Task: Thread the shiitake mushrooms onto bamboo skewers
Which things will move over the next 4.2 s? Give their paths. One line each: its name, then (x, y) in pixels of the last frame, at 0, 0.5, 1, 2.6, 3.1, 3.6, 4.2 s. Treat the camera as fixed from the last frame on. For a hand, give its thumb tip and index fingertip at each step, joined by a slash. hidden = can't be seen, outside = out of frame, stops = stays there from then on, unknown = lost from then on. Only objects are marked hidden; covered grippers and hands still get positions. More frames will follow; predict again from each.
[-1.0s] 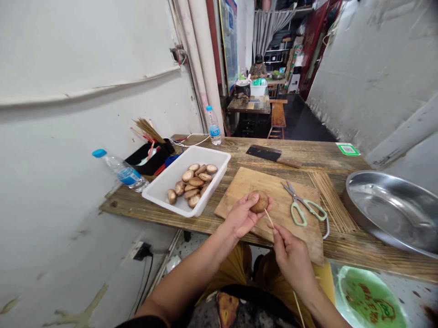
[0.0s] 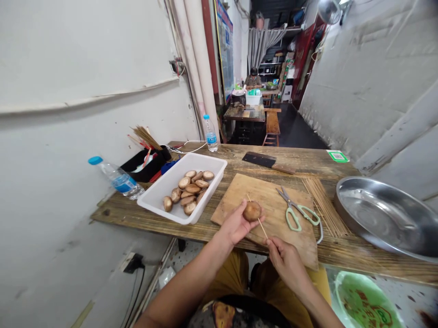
large brown shiitake mushroom: (252, 211) (257, 214) (262, 221) (266, 221) (256, 235) (258, 239) (259, 240)
bamboo skewer: (267, 239) (269, 239) (271, 236) (272, 233) (264, 248) (267, 253) (268, 253)
left hand: (247, 201)/(253, 203) (256, 207)/(257, 206) (262, 212)/(264, 213) unknown
right hand: (267, 240)/(266, 252) (269, 239)/(262, 244) (268, 232)/(263, 241) (273, 235)/(269, 237) (267, 255)/(260, 255) (269, 257)/(261, 257) (270, 258)/(262, 259)

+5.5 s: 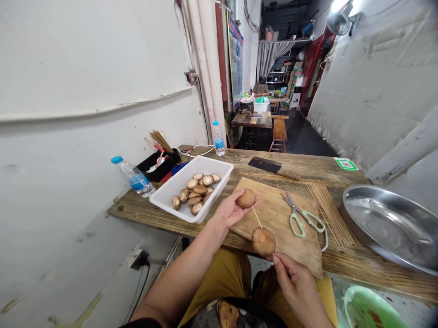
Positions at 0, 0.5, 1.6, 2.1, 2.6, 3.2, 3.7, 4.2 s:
brown shiitake mushroom: (246, 198) (249, 200) (255, 203) (256, 202) (259, 204) (259, 204) (262, 206) (262, 208)
left hand: (244, 191)/(249, 190) (248, 194)/(253, 193) (254, 196)/(258, 196) (256, 195)/(258, 194) (259, 197)/(262, 196) (259, 197)/(262, 197) (261, 199)/(263, 198) (261, 201)/(264, 200)

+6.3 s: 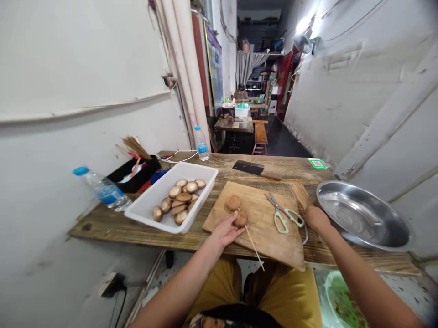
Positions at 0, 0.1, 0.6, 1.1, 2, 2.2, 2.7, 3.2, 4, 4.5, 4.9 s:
bamboo skewer: hidden hidden (298, 193) (252, 257) (255, 257) (256, 258) (257, 260) (257, 260) (259, 261) (258, 258) (258, 255)
right hand: (300, 211)/(304, 208) (300, 214)/(303, 210) (294, 217)/(298, 221) (269, 292)/(259, 269) (265, 290)/(260, 267) (265, 290)/(260, 267) (267, 290)/(261, 270) (267, 291)/(261, 269) (270, 292)/(262, 270) (268, 283)/(261, 264) (264, 276)/(258, 260)

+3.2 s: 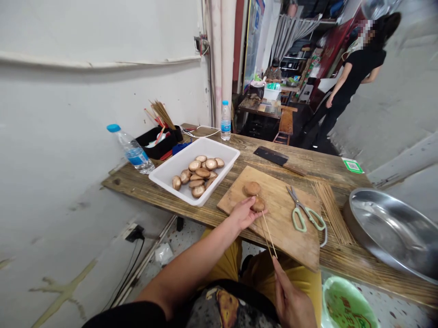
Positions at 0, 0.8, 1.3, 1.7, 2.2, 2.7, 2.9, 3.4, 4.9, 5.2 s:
large brown shiitake mushroom: (258, 204) (259, 204) (259, 205) (260, 205) (261, 205) (263, 205) (264, 204) (272, 204) (268, 221) (271, 222)
brown shiitake mushroom: (252, 189) (253, 189) (254, 188) (255, 188) (255, 189) (257, 187) (259, 187) (269, 183) (260, 199) (262, 200)
bamboo skewer: (267, 224) (266, 225) (266, 225) (264, 225) (266, 226) (268, 224) (270, 225) (271, 224) (276, 238) (279, 238)
bamboo skewer: (270, 251) (271, 251) (271, 249) (271, 246) (273, 244) (272, 239) (273, 237) (276, 230) (278, 238) (281, 240)
left hand: (255, 198)/(256, 197) (256, 198)/(257, 198) (257, 199)/(258, 199) (258, 199)/(259, 199) (258, 199)/(259, 199) (260, 199)/(261, 200) (261, 199)/(261, 200) (273, 200)/(272, 200) (257, 185)/(264, 192) (260, 187)/(268, 192)
right hand: (277, 282)/(272, 260) (278, 283)/(273, 260) (279, 275)/(273, 255) (276, 268)/(270, 250) (279, 259)/(271, 250) (276, 250)/(270, 240) (276, 247)/(270, 241) (275, 240)/(272, 236) (286, 252)/(277, 240) (290, 255)/(280, 243)

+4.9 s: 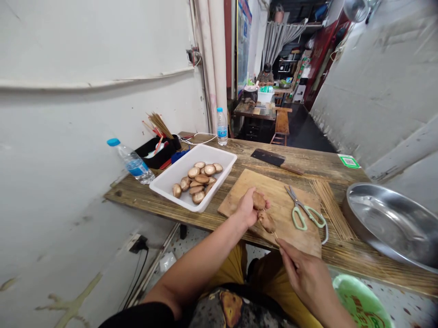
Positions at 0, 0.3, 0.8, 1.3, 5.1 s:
large brown shiitake mushroom: (267, 221) (269, 223) (268, 223) (268, 224) (292, 232)
brown shiitake mushroom: (258, 200) (260, 201) (260, 202) (261, 202) (282, 203)
bamboo skewer: (275, 238) (278, 238) (277, 240) (273, 241) (302, 248)
bamboo skewer: (277, 238) (280, 239) (280, 239) (278, 240) (303, 246)
left hand: (255, 188)/(261, 194) (257, 189)/(265, 194) (255, 191)/(263, 195) (256, 190)/(264, 195) (265, 188)/(277, 203)
right hand: (285, 251)/(277, 240) (289, 253)/(279, 243) (286, 255)/(280, 244) (286, 258)/(277, 242) (313, 266)/(297, 244)

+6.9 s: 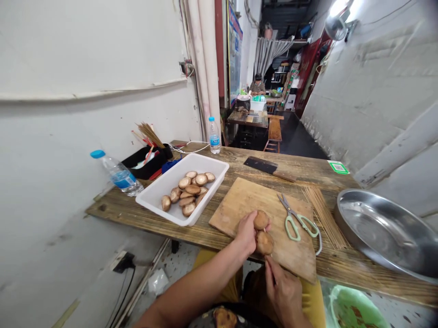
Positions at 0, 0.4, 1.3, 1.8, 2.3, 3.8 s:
large brown shiitake mushroom: (264, 242) (264, 241) (265, 235) (275, 262) (278, 264) (259, 230)
brown shiitake mushroom: (260, 220) (260, 219) (260, 211) (275, 236) (278, 240) (250, 209)
bamboo skewer: (266, 258) (264, 256) (265, 253) hidden hidden (267, 243)
bamboo skewer: (270, 257) (268, 255) (270, 253) hidden hidden (269, 242)
left hand: (258, 210)/(260, 214) (258, 209)/(261, 214) (259, 208)/(262, 204) (274, 236)/(277, 224) (278, 242)/(279, 227) (245, 202)/(249, 198)

